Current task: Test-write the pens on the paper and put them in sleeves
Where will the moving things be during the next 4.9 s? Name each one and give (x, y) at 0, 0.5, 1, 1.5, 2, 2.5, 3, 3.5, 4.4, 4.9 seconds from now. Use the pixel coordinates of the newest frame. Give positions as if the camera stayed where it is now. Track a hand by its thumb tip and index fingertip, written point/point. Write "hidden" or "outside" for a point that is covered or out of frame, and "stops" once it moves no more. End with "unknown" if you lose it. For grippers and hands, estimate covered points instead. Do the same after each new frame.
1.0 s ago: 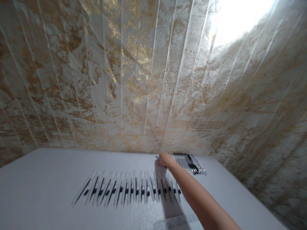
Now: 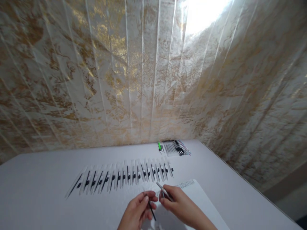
white pen: (165, 192) (175, 191) (171, 189) (167, 196) (172, 184) (167, 192) (165, 200) (160, 201) (160, 193) (161, 192)
black ink refill: (152, 211) (145, 224) (155, 212) hidden hidden hidden hidden hidden hidden hidden
left hand: (151, 197)/(155, 196) (155, 197)/(154, 216) (163, 208)/(156, 228) (163, 206)/outside (148, 188)/(146, 183) (147, 199)/(148, 191) (143, 204)/(150, 195) (143, 204)/(148, 194) (145, 194)/(145, 190) (145, 189)/(145, 189)
right hand: (163, 201)/(164, 204) (171, 179)/(168, 194) (175, 176)/(170, 186) (165, 190)/(165, 195) (175, 182)/(175, 183) (168, 191)/(169, 192) (165, 203)/(168, 200) (164, 203)/(167, 202) (170, 189)/(172, 198) (170, 188)/(173, 199)

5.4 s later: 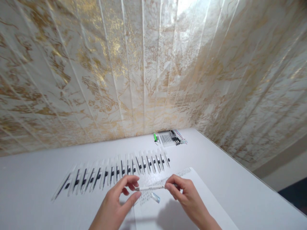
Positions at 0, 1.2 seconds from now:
left hand: (139, 189)/(138, 184) (144, 190)/(143, 197)

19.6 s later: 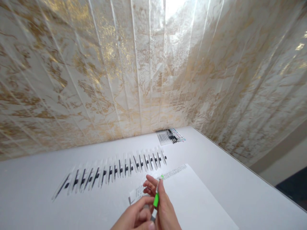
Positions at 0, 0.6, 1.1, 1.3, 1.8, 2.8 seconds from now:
green pen with grey grip: (156, 201) (148, 190) (144, 197) (146, 195) (145, 193) (145, 189)
right hand: (162, 178)/(148, 178) (147, 192)/(152, 189) (148, 197)/(151, 198) (150, 188)/(156, 200) (152, 184)/(154, 200) (153, 183)/(156, 190)

